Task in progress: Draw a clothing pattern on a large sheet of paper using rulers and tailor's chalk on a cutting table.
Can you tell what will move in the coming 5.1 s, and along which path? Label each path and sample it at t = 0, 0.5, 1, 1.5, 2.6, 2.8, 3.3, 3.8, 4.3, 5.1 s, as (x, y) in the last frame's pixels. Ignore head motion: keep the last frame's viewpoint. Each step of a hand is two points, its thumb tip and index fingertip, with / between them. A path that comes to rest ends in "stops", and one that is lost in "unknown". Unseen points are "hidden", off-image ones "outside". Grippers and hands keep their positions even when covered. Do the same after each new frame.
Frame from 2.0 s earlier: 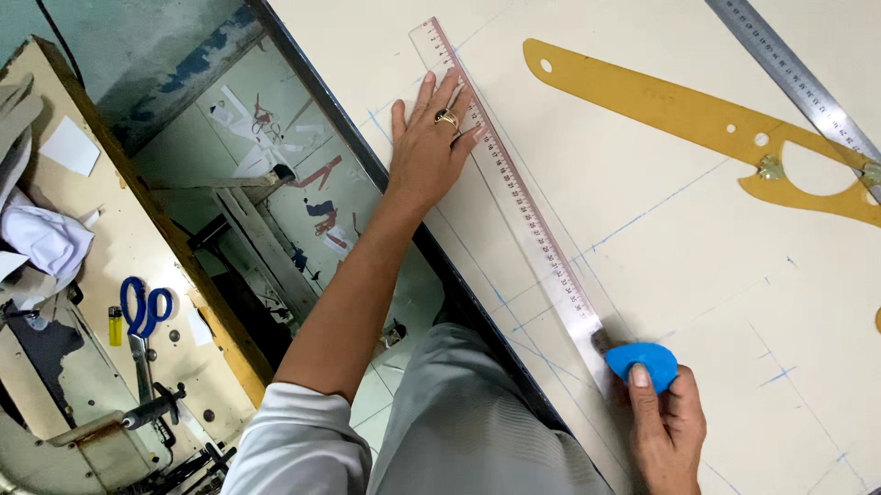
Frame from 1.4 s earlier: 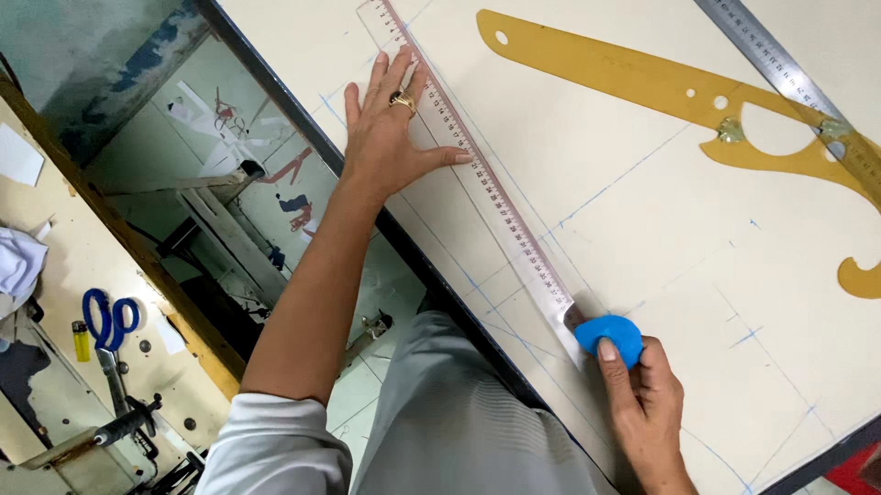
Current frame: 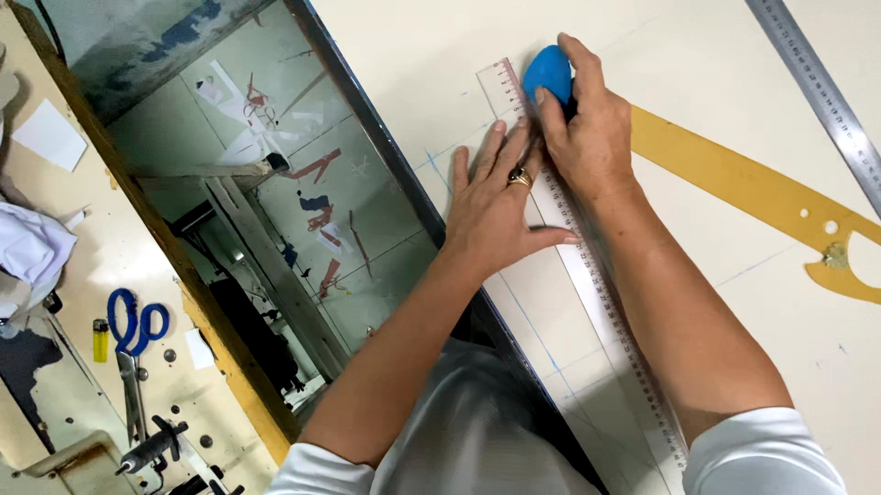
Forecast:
clear plastic ruler with red markings: (584, 268) (583, 273) (585, 275) (592, 295) (607, 336) (609, 338) (612, 334) (606, 335) (582, 314) (584, 287)
blue tailor's chalk: (548, 77) (549, 91) (643, 303) (783, 443) outside outside outside outside (697, 487) hidden
left hand: (577, 238)/(533, 160) (578, 241)/(538, 144) (580, 242)/(541, 143) (582, 255)/(561, 196) (643, 385)/(614, 318) (642, 386)/(614, 319) (643, 384)/(613, 316) (645, 390)/(616, 324) (556, 280)/(523, 216) (470, 139)/(465, 113)
right hand: (545, 94)/(565, 41) (548, 113)/(556, 59) (638, 320)/(645, 271) (766, 455)/(787, 449) outside outside outside outside (689, 487)/(689, 442) unknown

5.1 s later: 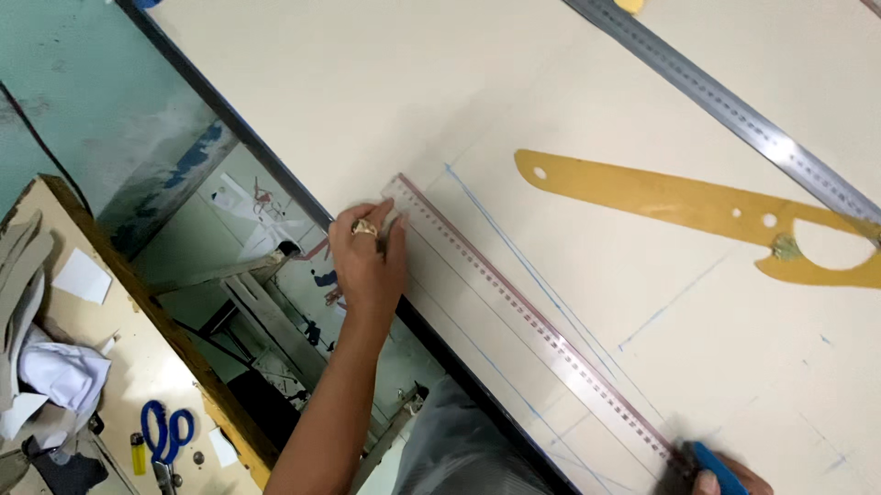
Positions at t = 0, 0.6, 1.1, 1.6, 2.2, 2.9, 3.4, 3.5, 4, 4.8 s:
clear plastic ruler with red markings: (537, 330) (512, 315) (455, 214) (428, 192) (420, 183) (469, 210) (450, 260) (451, 305) (554, 417) (666, 426)
blue tailor's chalk: hidden hidden (645, 337) (483, 164) (444, 159) (723, 397) outside outside outside outside
left hand: (401, 218)/(390, 199) (386, 191)/(379, 190) (397, 170)/(385, 155) (404, 157)/(392, 152) (406, 154)/(394, 150) (414, 158)/(399, 150) (402, 219)/(392, 209) (408, 258)/(408, 248) (508, 360)/(507, 353) (589, 292)/(551, 269)

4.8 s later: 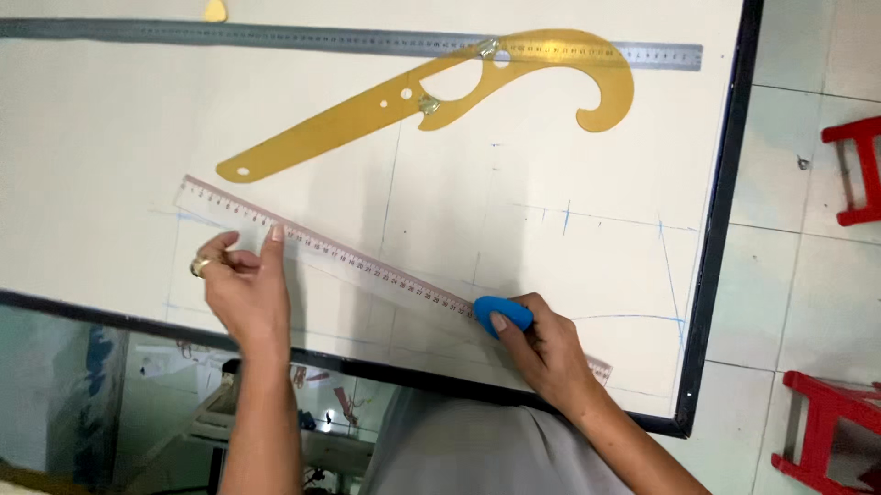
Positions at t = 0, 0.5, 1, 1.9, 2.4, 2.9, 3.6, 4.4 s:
clear plastic ruler with red markings: (385, 282) (380, 289) (375, 165) (444, 299) (449, 300) (241, 154) (186, 134) (186, 134)
blue tailor's chalk: (502, 315) (487, 324) (473, 302) (511, 135) (510, 137) (551, 337) (517, 376) (514, 427)
yellow French curve ruler: (420, 95) (420, 95) (420, 95) (420, 95) (420, 95) (420, 95) (420, 95) (417, 40)
left hand: (281, 231)/(246, 235) (331, 144)/(307, 117) (331, 113)/(303, 81) (450, 256)/(445, 223) (465, 261)/(453, 229) (233, 177)/(234, 153) (346, 106)/(320, 74) (409, 2)/outside
right hand: (498, 321)/(502, 324) (480, 328)/(490, 336) (469, 309)/(472, 299) (516, 129)/(518, 114) (515, 130)/(515, 115) (559, 324)/(545, 306) (504, 325)/(510, 352) (462, 394)/(451, 397)

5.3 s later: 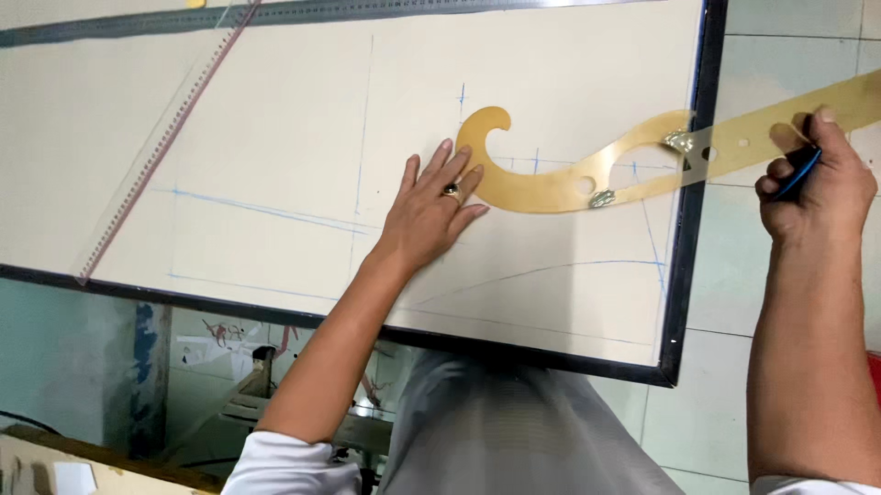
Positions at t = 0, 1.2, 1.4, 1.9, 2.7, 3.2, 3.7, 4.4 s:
yellow French curve ruler: (692, 148) (660, 122) (656, 118) (665, 119) (664, 106) stops
left hand: (480, 207)/(477, 171) (464, 81)/(495, 84) (471, 86)/(492, 84) (474, 106)/(480, 101) (470, 117)/(476, 111) (465, 129)/(472, 123) (467, 129)/(474, 121) (466, 124)/(475, 109)
right hand: (818, 114)/(797, 123) (540, 181)/(572, 163) (540, 182)/(572, 163) (536, 181)/(567, 160) (537, 179)/(574, 160) (536, 181)/(576, 163) stops

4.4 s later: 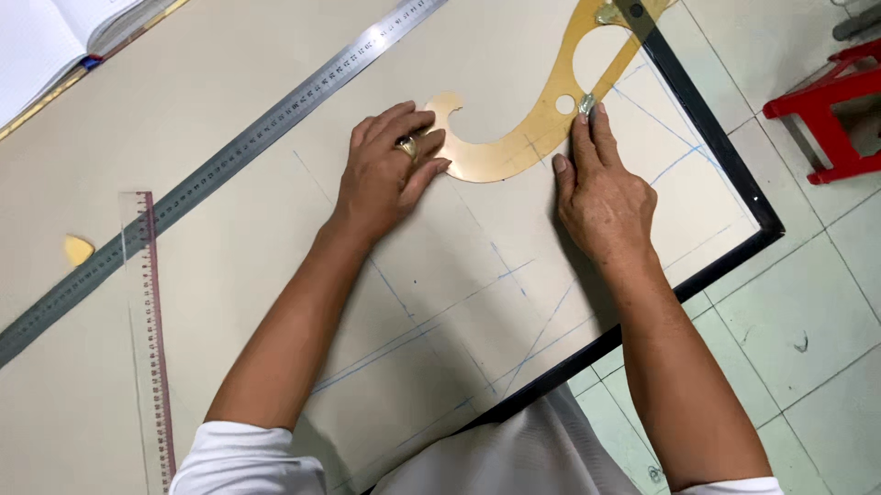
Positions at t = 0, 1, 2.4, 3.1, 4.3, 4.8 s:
left hand: (446, 161)/(442, 141) (521, 240)/(490, 183) (526, 241)/(495, 178) stops

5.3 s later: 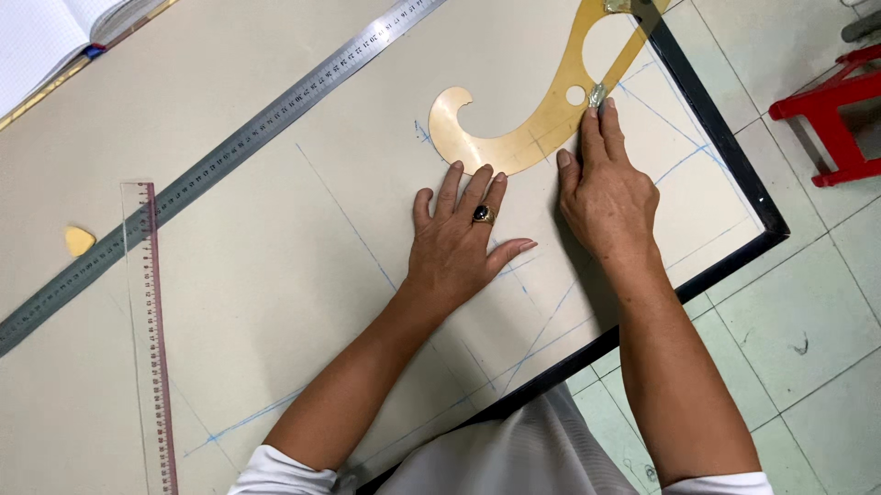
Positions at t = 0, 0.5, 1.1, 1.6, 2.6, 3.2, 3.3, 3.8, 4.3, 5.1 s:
blue tailor's chalk: hidden hidden (709, 140) (650, 92) (550, 181) (582, 170) (562, 172) (539, 175) (473, 189) (490, 203)
left hand: (529, 245)/(501, 179) (515, 148)/(510, 159) (496, 149)/(551, 144) (489, 150)/(557, 133) (495, 168)/(546, 140) (480, 177)/(543, 144) (482, 176)/(543, 145) (483, 174)/(540, 146) (474, 182)/(546, 149) (490, 139)/(549, 117)
right hand: (563, 154)/(586, 111) (562, 154)/(586, 113) (730, 74)/(701, 98) (660, 83)/(681, 75) (548, 176)/(575, 165) (578, 176)/(579, 163) (571, 172)/(562, 160) (548, 170)/(541, 163) (479, 197)/(478, 183) (497, 201)/(504, 198)

